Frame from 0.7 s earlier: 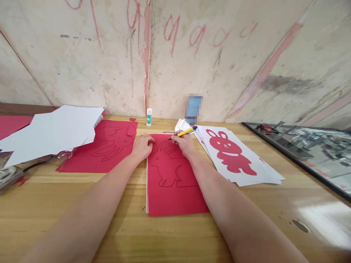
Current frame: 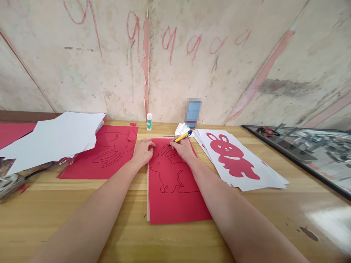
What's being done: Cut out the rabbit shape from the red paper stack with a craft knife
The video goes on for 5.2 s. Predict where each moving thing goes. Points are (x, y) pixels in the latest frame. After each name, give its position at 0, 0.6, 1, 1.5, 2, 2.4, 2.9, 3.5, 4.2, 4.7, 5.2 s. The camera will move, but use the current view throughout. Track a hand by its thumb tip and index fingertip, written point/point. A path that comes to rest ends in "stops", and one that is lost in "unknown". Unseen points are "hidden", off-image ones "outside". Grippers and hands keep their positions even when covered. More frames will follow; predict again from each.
yellow and blue craft knife: (182, 137) (181, 138) (181, 137) (188, 137) (187, 136) (187, 136) (199, 136) (203, 136) (202, 137) (200, 138) (202, 135)
left hand: (151, 149)/(156, 147) (150, 149)/(156, 147) (151, 149)/(156, 147) (150, 149)/(156, 147) (150, 149)/(156, 148) (151, 149)/(157, 149) (149, 149)/(157, 148) (149, 147)/(155, 145) (150, 147)/(151, 142) (146, 147)/(150, 142) (151, 147)/(153, 143)
right hand: (171, 143)/(172, 144) (170, 143)/(172, 144) (171, 143)/(172, 144) (178, 140)/(180, 142) (177, 140)/(179, 142) (175, 138)/(178, 138) (185, 139)/(188, 139) (189, 138)/(191, 139) (189, 145)/(195, 144) (187, 145)/(191, 144) (188, 141)/(192, 141)

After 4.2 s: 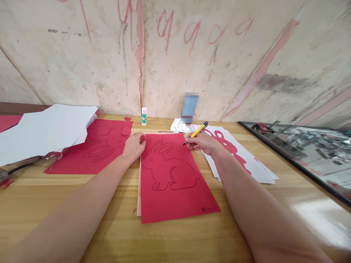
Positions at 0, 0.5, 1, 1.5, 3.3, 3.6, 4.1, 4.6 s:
yellow and blue craft knife: (196, 133) (194, 133) (196, 131) (188, 131) hidden (183, 135) stops
left hand: (143, 142)/(145, 137) (140, 142)/(144, 137) (144, 142)/(147, 138) (148, 145)/(151, 146) stops
right hand: (183, 140)/(188, 139) (181, 141)/(185, 140) (182, 136)/(186, 136) (175, 136)/(177, 136) unknown

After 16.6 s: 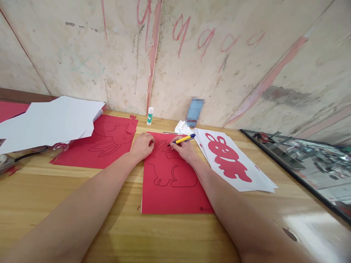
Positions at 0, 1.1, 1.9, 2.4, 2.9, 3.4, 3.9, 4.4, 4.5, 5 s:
yellow and blue craft knife: (183, 140) (182, 140) (182, 140) (182, 140) (182, 140) (182, 140) (182, 139) (188, 136) stops
left hand: (151, 144)/(155, 145) (150, 144)/(154, 145) (151, 144)/(154, 145) (151, 144)/(155, 145) (151, 144)/(154, 145) (151, 144)/(154, 145) (151, 143)/(155, 145) (153, 141)/(156, 141) (155, 141)/(158, 142) (162, 159)/(167, 156)
right hand: (171, 143)/(172, 145) (171, 143)/(172, 145) (170, 144)/(172, 145) (171, 144)/(172, 145) (170, 144)/(172, 145) (170, 144)/(172, 145) (171, 144)/(172, 144) (176, 137)/(178, 139) stops

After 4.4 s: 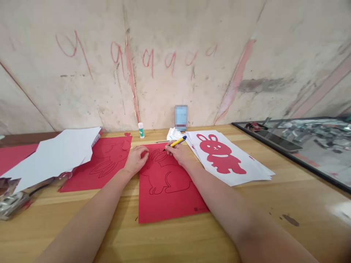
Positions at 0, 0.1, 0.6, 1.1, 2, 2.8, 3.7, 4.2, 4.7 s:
yellow and blue craft knife: (176, 142) (176, 142) (175, 142) (177, 140) (170, 146) stops
left hand: (147, 153)/(149, 153) (148, 154)/(151, 153) (155, 169)/(159, 165) (158, 178)/(163, 172) stops
right hand: (165, 146)/(168, 147) (166, 147)/(167, 148) (166, 147)/(168, 150) (166, 146)/(167, 146) (162, 151)/(163, 152) stops

